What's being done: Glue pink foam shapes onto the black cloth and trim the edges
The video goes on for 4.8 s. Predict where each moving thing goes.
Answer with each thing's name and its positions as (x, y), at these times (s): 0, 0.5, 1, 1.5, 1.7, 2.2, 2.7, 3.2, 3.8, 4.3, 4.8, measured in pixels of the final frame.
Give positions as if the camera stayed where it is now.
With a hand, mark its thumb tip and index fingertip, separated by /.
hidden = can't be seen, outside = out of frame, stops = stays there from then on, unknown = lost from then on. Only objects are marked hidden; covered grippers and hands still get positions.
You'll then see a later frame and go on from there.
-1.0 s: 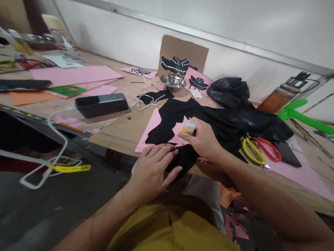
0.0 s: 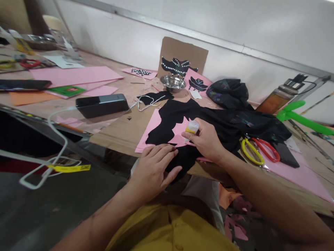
small glue bottle with yellow label: (192, 129) (192, 128) (194, 128) (193, 129) (192, 129) (192, 128) (191, 131) (195, 130) (196, 128) (198, 125) (193, 125)
left hand: (180, 165)/(179, 155) (179, 166)/(179, 155) (179, 167)/(180, 156) (193, 170)/(190, 154) stops
right hand: (181, 133)/(193, 134) (182, 131)/(194, 134) (183, 131)/(196, 134) (184, 132)/(196, 133) (182, 132)/(195, 133) (183, 131)/(195, 132) (182, 133)/(194, 135) (184, 134)/(196, 135) (187, 130)/(198, 133) (189, 126)/(200, 129) (184, 127)/(196, 130)

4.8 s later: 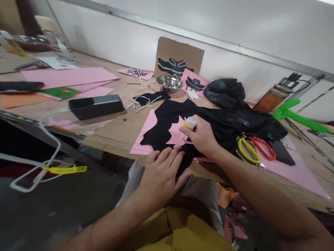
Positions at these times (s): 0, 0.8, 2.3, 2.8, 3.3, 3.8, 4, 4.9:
small glue bottle with yellow label: (189, 125) (197, 121) (205, 125) (205, 125) (203, 120) (188, 119) (188, 119) (194, 114)
right hand: (180, 127)/(192, 130) (188, 123)/(199, 126) (197, 127)/(207, 130) (197, 126)/(207, 130) (194, 122)/(203, 125) (180, 122)/(191, 123) (179, 121)/(190, 122) (187, 115)/(195, 117)

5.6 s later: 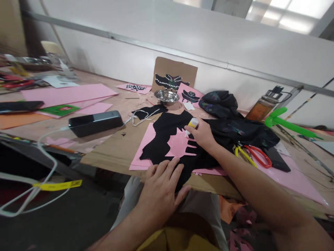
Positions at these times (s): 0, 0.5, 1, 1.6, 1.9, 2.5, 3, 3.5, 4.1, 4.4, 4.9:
small glue bottle with yellow label: (193, 125) (195, 122) (187, 121) (186, 121) (191, 121) (190, 121) (196, 127) (199, 129) (203, 131) (203, 131) (197, 129)
right hand: (185, 126)/(193, 128) (187, 122)/(194, 124) (181, 123)/(187, 123) (179, 123)/(187, 124) (184, 123)/(191, 124) (184, 122)/(191, 123) (189, 129)/(196, 130) (192, 131)/(199, 132) (197, 131)/(205, 134) (196, 132)/(205, 134) (191, 131)/(199, 132)

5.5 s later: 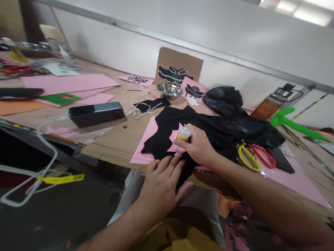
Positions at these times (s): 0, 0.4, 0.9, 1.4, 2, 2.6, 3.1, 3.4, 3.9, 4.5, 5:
small glue bottle with yellow label: (183, 135) (181, 137) (177, 137) (176, 137) (186, 134) (188, 139) (185, 140) (189, 137) (183, 129) (186, 128) (183, 120)
right hand: (173, 140)/(185, 140) (172, 142)/(183, 141) (167, 143)/(179, 142) (166, 143)/(177, 142) (176, 138)/(186, 139) (177, 143)/(189, 144) (175, 144)/(186, 145) (179, 142)/(190, 142) (174, 132)/(186, 133) (177, 131)/(189, 132) (175, 123)/(185, 124)

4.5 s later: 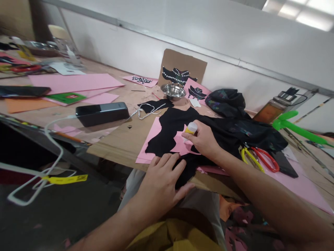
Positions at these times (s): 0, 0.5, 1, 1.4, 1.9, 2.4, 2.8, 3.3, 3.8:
small glue bottle with yellow label: (190, 130) (187, 122) (183, 123) (182, 123) (183, 122) (189, 121) (186, 120) (196, 116) (193, 116)
right hand: (181, 133)/(193, 134) (180, 124)/(189, 125) (175, 126)/(186, 126) (174, 126)/(186, 127) (176, 124)/(186, 125) (183, 123)/(192, 124) (179, 122)/(189, 123) (189, 117)/(194, 118) (187, 116)/(192, 118)

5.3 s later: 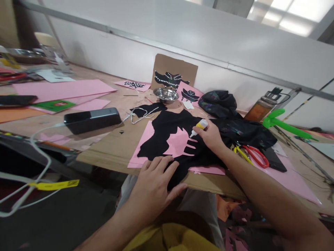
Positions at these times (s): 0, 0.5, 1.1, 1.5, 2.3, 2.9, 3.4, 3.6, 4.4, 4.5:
left hand: (184, 182)/(179, 166) (183, 182)/(178, 166) (183, 183)/(178, 165) (191, 179)/(189, 168) (200, 170)/(198, 155) (200, 170)/(194, 159) (196, 167)/(194, 155) (193, 170)/(193, 162) stops
right hand: (193, 127)/(199, 128) (194, 131)/(202, 133) (194, 131)/(202, 133) (195, 131)/(204, 133) (196, 130)/(203, 132) (194, 132)/(202, 133) (196, 132)/(204, 133) (196, 131)/(205, 133) (194, 134)/(202, 134) (193, 133)/(202, 134)

